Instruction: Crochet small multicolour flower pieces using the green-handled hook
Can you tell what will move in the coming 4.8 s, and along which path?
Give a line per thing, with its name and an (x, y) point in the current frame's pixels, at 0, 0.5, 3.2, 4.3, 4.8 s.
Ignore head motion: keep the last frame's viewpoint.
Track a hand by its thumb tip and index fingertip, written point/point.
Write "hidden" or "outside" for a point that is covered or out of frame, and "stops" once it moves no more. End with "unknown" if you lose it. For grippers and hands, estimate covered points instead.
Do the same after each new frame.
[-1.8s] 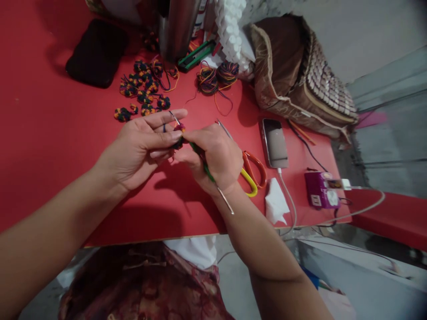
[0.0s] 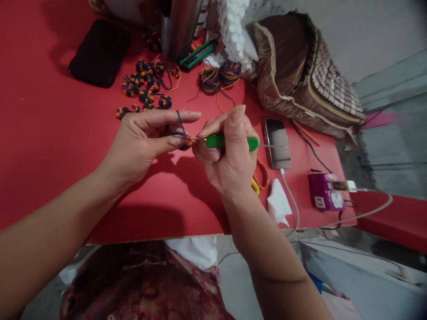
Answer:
green-handled crochet hook: (230, 142) (224, 132) (242, 151) (220, 135) (215, 135)
small multicolour crochet flower piece: (186, 142) (188, 130) (179, 140) (183, 123) (178, 131)
left hand: (200, 140)/(197, 116) (194, 124)/(196, 120) (192, 136)/(191, 103) (195, 125)/(185, 96) (192, 128)/(179, 95)
right hand: (249, 96)/(198, 137) (251, 68)/(208, 127) (239, 99)/(203, 137) (236, 77)/(202, 120) (226, 85)/(196, 121)

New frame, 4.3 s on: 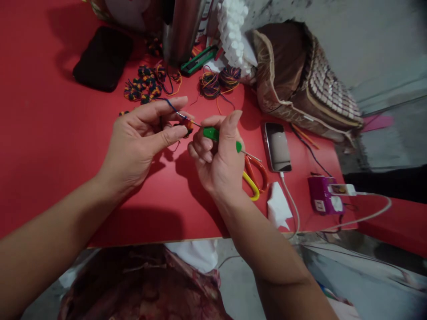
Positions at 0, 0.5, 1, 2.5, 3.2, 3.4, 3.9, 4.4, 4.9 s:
small multicolour crochet flower piece: (185, 127) (180, 135) (179, 128) (180, 130) (186, 133) stops
left hand: (196, 129)/(187, 101) (193, 133)/(181, 101) (190, 138)/(180, 101) (188, 140)/(179, 92) (188, 145)/(181, 92) (188, 146)/(181, 91) (189, 148)/(184, 98) (187, 148)/(185, 95) (187, 146)/(184, 100)
right hand: (237, 85)/(203, 124) (227, 92)/(198, 125) (227, 94)/(202, 122) (210, 101)/(195, 125) (223, 92)/(197, 125) (221, 92)/(199, 124) (221, 90)/(199, 123) (222, 89)/(197, 124) (225, 89)/(199, 124)

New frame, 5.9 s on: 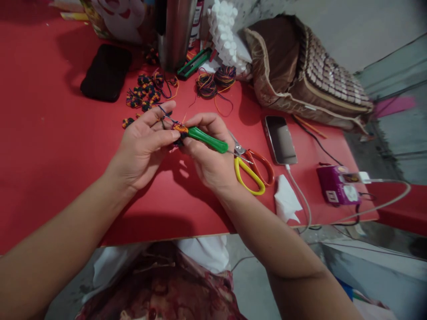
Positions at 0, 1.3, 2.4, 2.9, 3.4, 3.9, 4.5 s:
green-handled crochet hook: (207, 140) (213, 145) (210, 148) (204, 137) (205, 144) (208, 133) (207, 144)
small multicolour crochet flower piece: (179, 134) (181, 137) (180, 137) (179, 133) (180, 140) (180, 137) (177, 146)
left hand: (182, 137)/(175, 105) (189, 134)/(177, 102) (196, 133)/(172, 75) (183, 131)/(165, 86) (191, 136)/(170, 78) (183, 135)/(173, 100) (184, 144)/(178, 91)
right hand: (179, 133)/(186, 126) (188, 126)/(188, 125) (184, 133)/(188, 129) (205, 119)/(190, 114) (185, 130)/(177, 130) (200, 121)/(182, 118) (176, 143)/(170, 131)

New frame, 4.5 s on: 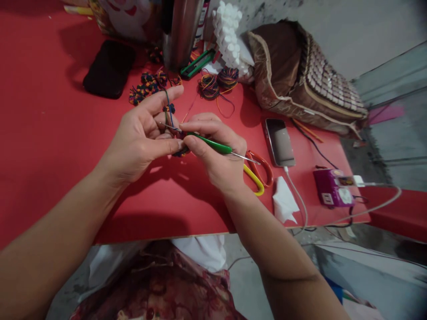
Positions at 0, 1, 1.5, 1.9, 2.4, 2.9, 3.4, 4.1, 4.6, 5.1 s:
green-handled crochet hook: (212, 144) (235, 135) (222, 134) (215, 144) (220, 144) (216, 148) (222, 145) (222, 132) (232, 134) (235, 133)
small multicolour crochet flower piece: (181, 145) (219, 154) (191, 133) (187, 132) (192, 132) (190, 133) (191, 131) (189, 131) (185, 139) (185, 134)
left hand: (189, 143)/(184, 90) (203, 135)/(194, 131) (201, 139)/(191, 99) (200, 135)/(184, 90) (198, 135)/(188, 92) (199, 135)/(187, 91) (193, 135)/(187, 102) (192, 136)/(185, 80) (185, 142)/(191, 88) (188, 138)/(187, 78)
right hand: (180, 141)/(176, 129) (225, 122)/(215, 130) (190, 122)/(190, 118) (191, 136)/(188, 118) (196, 131)/(197, 118) (184, 143)/(185, 125) (192, 138)/(195, 117) (211, 106)/(202, 124) (217, 103)/(211, 131) (236, 86)/(214, 129)

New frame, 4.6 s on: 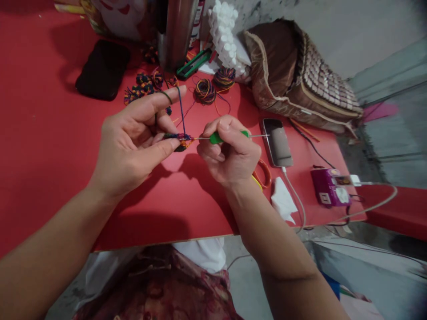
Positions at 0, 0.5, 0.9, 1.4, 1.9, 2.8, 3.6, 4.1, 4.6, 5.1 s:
green-handled crochet hook: (229, 137) (232, 136) (232, 136) (225, 134) (227, 134) (218, 144) (225, 140) (234, 138) (231, 136) (230, 136)
small multicolour crochet flower piece: (181, 142) (181, 137) (180, 137) (180, 137) (180, 134) (185, 135) (187, 149) (184, 148) (183, 141) (180, 139)
left hand: (181, 145)/(186, 90) (184, 141)/(181, 80) (183, 140)/(185, 79) (181, 143)/(186, 81) (191, 142)/(181, 72) (187, 143)/(181, 99) (187, 153)/(197, 99) (182, 152)/(194, 98) (183, 147)/(186, 102) (183, 141)/(180, 98)
right hand: (213, 105)/(208, 133) (232, 89)/(210, 131) (229, 91)/(209, 131) (226, 90)/(207, 128) (225, 94)/(206, 126) (205, 119)/(196, 124) (243, 92)/(200, 142) (246, 92)/(207, 139) (238, 94)/(206, 135) (247, 91)/(207, 135)

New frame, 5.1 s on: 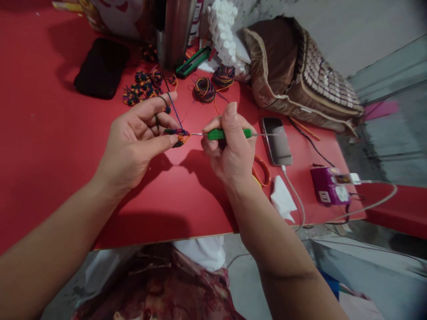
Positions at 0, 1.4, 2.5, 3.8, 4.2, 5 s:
green-handled crochet hook: (229, 134) (230, 135) (223, 141) (201, 159) (219, 155) (235, 136)
small multicolour crochet flower piece: (179, 138) (180, 134) (178, 138) (174, 133) (173, 133) (179, 148)
left hand: (182, 139)/(179, 96) (182, 132)/(177, 103) (184, 139)/(176, 109) (196, 129)/(179, 85) (191, 136)/(179, 78) (188, 154)/(197, 123)
right hand: (245, 88)/(206, 133) (247, 91)/(207, 134) (237, 107)/(197, 132) (173, 154)/(169, 140) (199, 134)/(189, 141) (223, 97)/(207, 134)

